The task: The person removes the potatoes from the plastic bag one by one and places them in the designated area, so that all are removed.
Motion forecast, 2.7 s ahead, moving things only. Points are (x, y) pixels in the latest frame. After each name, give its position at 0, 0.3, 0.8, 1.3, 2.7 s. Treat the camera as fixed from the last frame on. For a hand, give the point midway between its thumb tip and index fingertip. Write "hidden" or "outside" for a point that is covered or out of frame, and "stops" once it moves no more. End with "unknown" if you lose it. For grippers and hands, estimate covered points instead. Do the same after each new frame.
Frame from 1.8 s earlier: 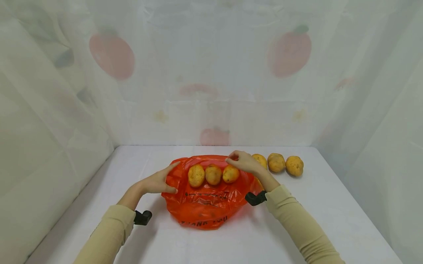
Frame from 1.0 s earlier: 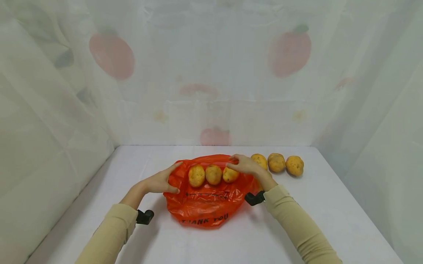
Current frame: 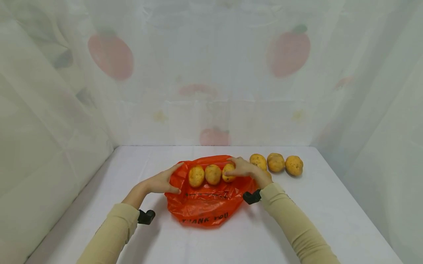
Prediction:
yellow potato: (229, 173) (229, 172) (229, 171) (229, 171) (230, 163)

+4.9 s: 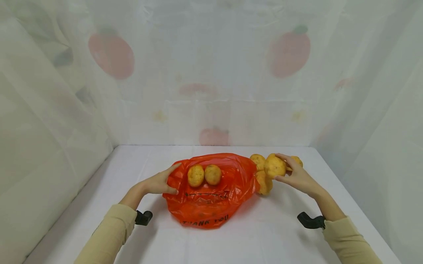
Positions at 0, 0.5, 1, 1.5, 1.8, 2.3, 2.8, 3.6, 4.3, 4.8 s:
yellow potato: (275, 168) (281, 172) (284, 177) (283, 182) stops
right hand: (270, 167) (278, 171) (280, 177) (280, 182) (280, 183) (280, 182) (280, 181) (278, 180) (280, 177) (280, 170)

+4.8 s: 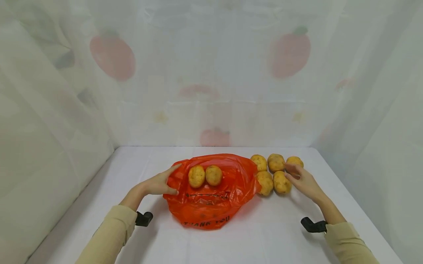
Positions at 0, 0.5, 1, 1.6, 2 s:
right hand: (281, 170) (273, 167) (263, 163) (248, 160) (236, 157)

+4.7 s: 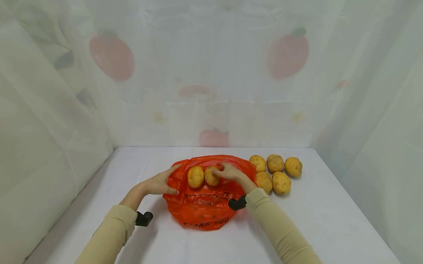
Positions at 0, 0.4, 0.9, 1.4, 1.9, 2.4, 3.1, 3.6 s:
brownish yellow potato: (212, 176) (212, 175) (212, 176) (213, 174) (216, 175) (217, 172) (219, 168) (227, 164)
right hand: (210, 168) (208, 170) (206, 173) (207, 170) (209, 170) (209, 169) (212, 165) (220, 160)

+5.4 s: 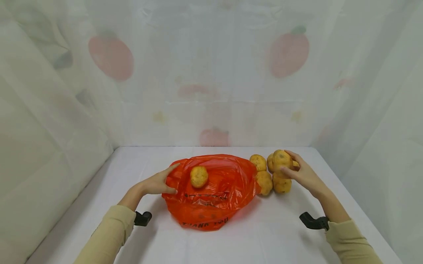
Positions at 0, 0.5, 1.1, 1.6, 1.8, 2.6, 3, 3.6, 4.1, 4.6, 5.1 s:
brownish yellow potato: (282, 164) (297, 171) (302, 178) (303, 183) stops
right hand: (279, 160) (295, 166) (300, 173) (300, 178) (300, 180) (298, 181) (298, 181) (299, 180) (303, 177) (305, 175) (304, 172)

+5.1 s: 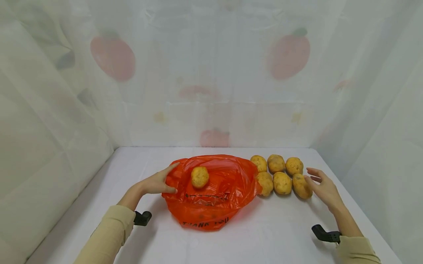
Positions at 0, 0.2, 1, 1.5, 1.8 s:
right hand: (305, 173) (298, 170) (265, 161) (243, 157) (231, 153)

